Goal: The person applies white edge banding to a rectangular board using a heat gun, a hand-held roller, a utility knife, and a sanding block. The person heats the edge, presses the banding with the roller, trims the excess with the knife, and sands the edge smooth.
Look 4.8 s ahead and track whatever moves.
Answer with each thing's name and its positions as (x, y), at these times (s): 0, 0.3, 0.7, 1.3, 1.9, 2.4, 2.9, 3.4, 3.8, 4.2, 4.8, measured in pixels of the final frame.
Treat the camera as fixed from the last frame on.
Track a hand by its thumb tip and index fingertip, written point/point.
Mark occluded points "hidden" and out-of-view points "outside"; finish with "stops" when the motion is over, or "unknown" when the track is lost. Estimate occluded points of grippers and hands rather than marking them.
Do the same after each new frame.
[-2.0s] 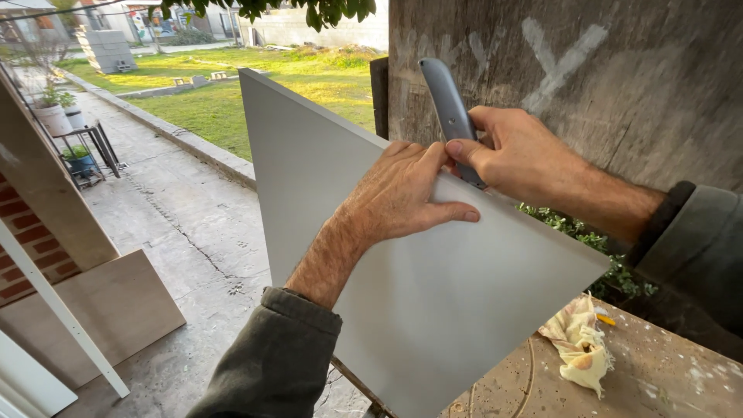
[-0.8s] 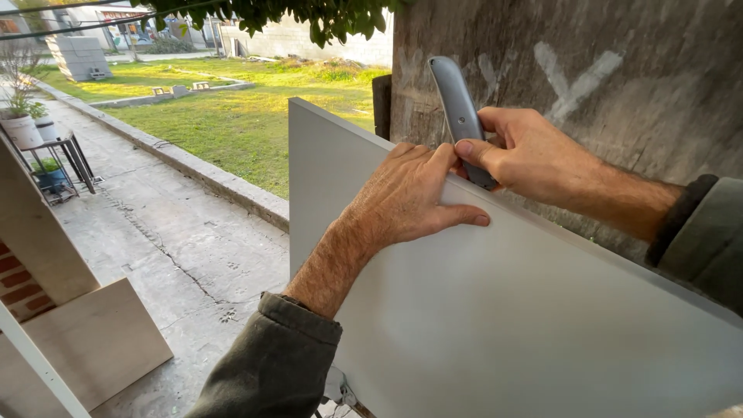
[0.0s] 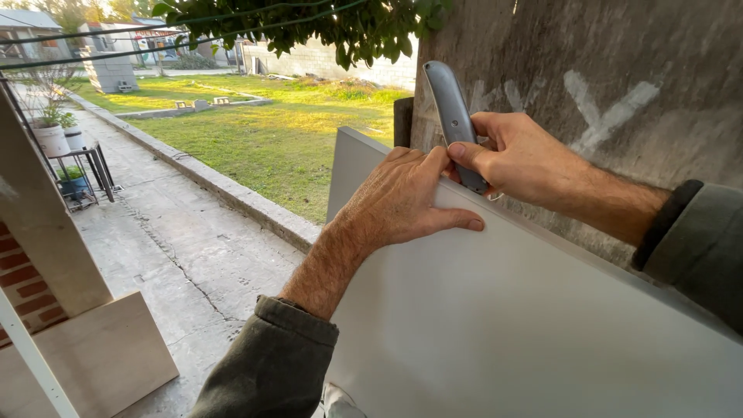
grey metal utility knife: (455, 125) (429, 112) (391, 96) (351, 92) (446, 85) outside outside outside outside outside outside
left hand: (480, 232)/(449, 175) (450, 208)/(424, 155) (408, 182)/(390, 136) (369, 172)/(353, 137) (412, 211)/(402, 184) (621, 340)/(605, 304) outside outside outside outside outside
right hand: (449, 146)/(456, 161) (426, 131)/(428, 145) (387, 114)/(392, 127) (348, 108)/(353, 119) (440, 113)/(451, 121) (717, 255)/(703, 228) outside outside outside outside outside

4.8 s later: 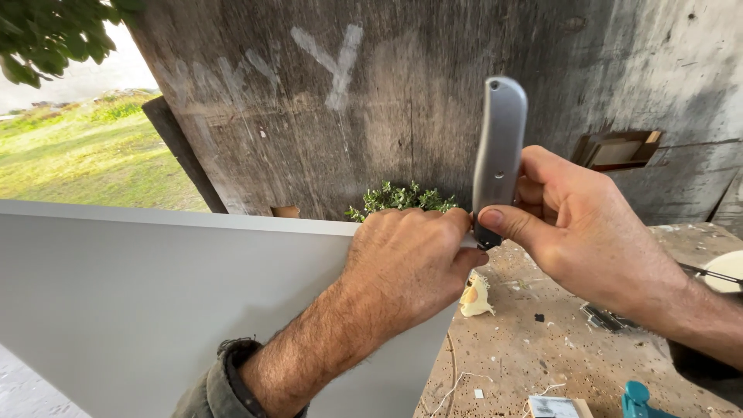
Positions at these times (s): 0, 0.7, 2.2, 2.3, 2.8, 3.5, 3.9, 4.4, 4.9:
grey metal utility knife: (499, 163) (463, 152) outside outside (3, 72) (516, 129) (507, 145) (496, 142) (469, 141)
left hand: (482, 262)/(449, 249) (476, 253)/(436, 242) (62, 195)/(72, 185) (32, 191)/(40, 184) outside (383, 241)/(362, 238) (429, 245)/(401, 233) (432, 241)/(415, 225) (439, 242)/(414, 226)
right hand: (491, 217)/(487, 190) (470, 207)/(472, 189) outside/(34, 119) outside/(2, 125) outside/(39, 99) (482, 189)/(484, 168) (476, 196)/(475, 177) (465, 201)/(470, 173) (453, 201)/(459, 179)

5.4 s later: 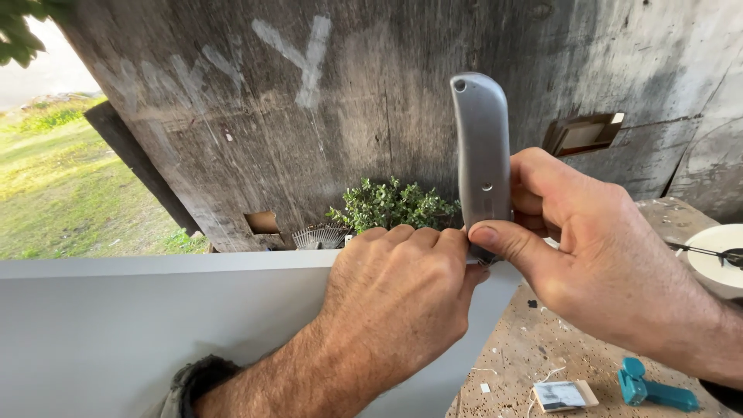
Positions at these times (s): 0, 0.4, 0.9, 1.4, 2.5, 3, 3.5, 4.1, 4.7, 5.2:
grey metal utility knife: (483, 168) (475, 167) (439, 170) (212, 198) (92, 169) (740, 224) (714, 217) (488, 239) outside outside
left hand: (477, 277)/(444, 267) (467, 283)/(433, 275) (432, 326)/(392, 309) (243, 370)/(210, 360) (21, 357)/(51, 316) (472, 337)/(434, 324) (552, 377)/(485, 344) outside/(330, 388) outside outside
right hand: (483, 233)/(487, 210) (475, 240)/(477, 216) (441, 258)/(443, 229) (230, 298)/(243, 256) (112, 310)/(148, 233) (691, 332)/(662, 257) (680, 312)/(652, 248) (474, 334)/(468, 280) (5, 312)/(66, 259) outside

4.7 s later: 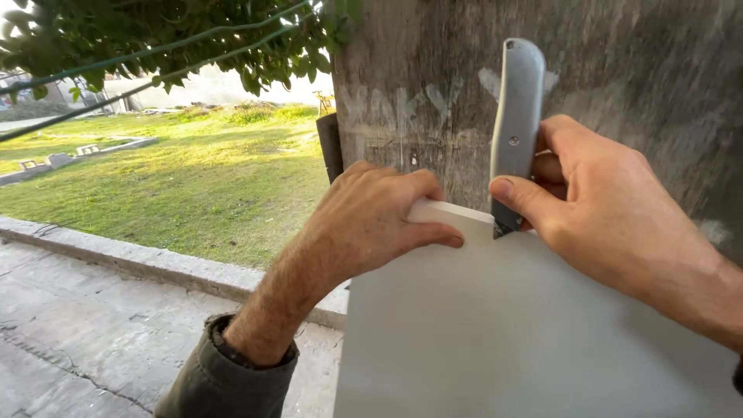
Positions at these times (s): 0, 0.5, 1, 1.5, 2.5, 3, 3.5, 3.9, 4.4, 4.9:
grey metal utility knife: (515, 135) (381, 98) (347, 89) (600, 89) outside outside outside outside outside outside
left hand: (460, 243)/(433, 209) (394, 212)/(383, 180) (374, 216)/(372, 199) (394, 243)/(380, 226) outside outside outside outside outside outside
right hand: (506, 186)/(520, 170) (369, 130)/(397, 125) (343, 125)/(364, 112) (562, 158)/(571, 122) outside outside outside outside outside outside

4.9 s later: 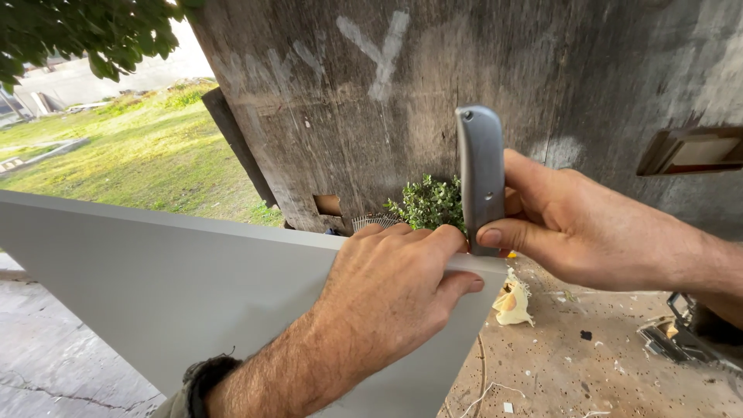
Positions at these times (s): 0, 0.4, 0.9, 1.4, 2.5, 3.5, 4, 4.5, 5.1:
grey metal utility knife: (482, 180) (445, 165) (331, 125) (137, 95) (294, 100) outside outside (568, 400) (568, 400)
wooden sanding block with grey sandpaper: outside outside outside outside outside outside outside outside (500, 400)
left hand: (475, 284)/(447, 260) (442, 275)/(412, 251) (299, 241)/(284, 214) (88, 210)/(101, 189) (130, 251)/(133, 242) (484, 322)/(469, 299) unknown
right hand: (488, 235)/(475, 203) (444, 223)/(438, 191) (301, 185)/(295, 155) (76, 160)/(82, 134) (210, 115)/(236, 134) outside outside outside (520, 352)/(469, 356)

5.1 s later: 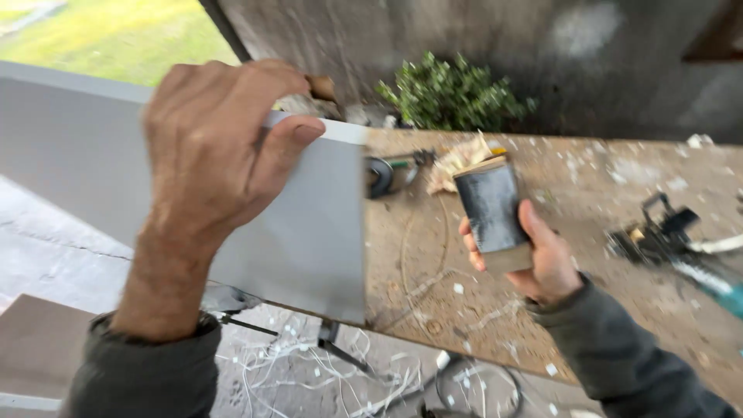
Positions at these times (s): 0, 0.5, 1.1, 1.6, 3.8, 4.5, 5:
wooden sanding block with grey sandpaper: (493, 215) (182, 99) outside (76, 20) outside outside outside
left hand: (314, 126)/(297, 94) (83, 4)/(106, 29) outside outside/(18, 18) outside outside outside
right hand: (530, 204)/(476, 207) (367, 155)/(314, 86) (153, 47)/outside (283, 93)/(209, 20) (171, 52)/outside (203, 36)/outside (122, 47)/outside

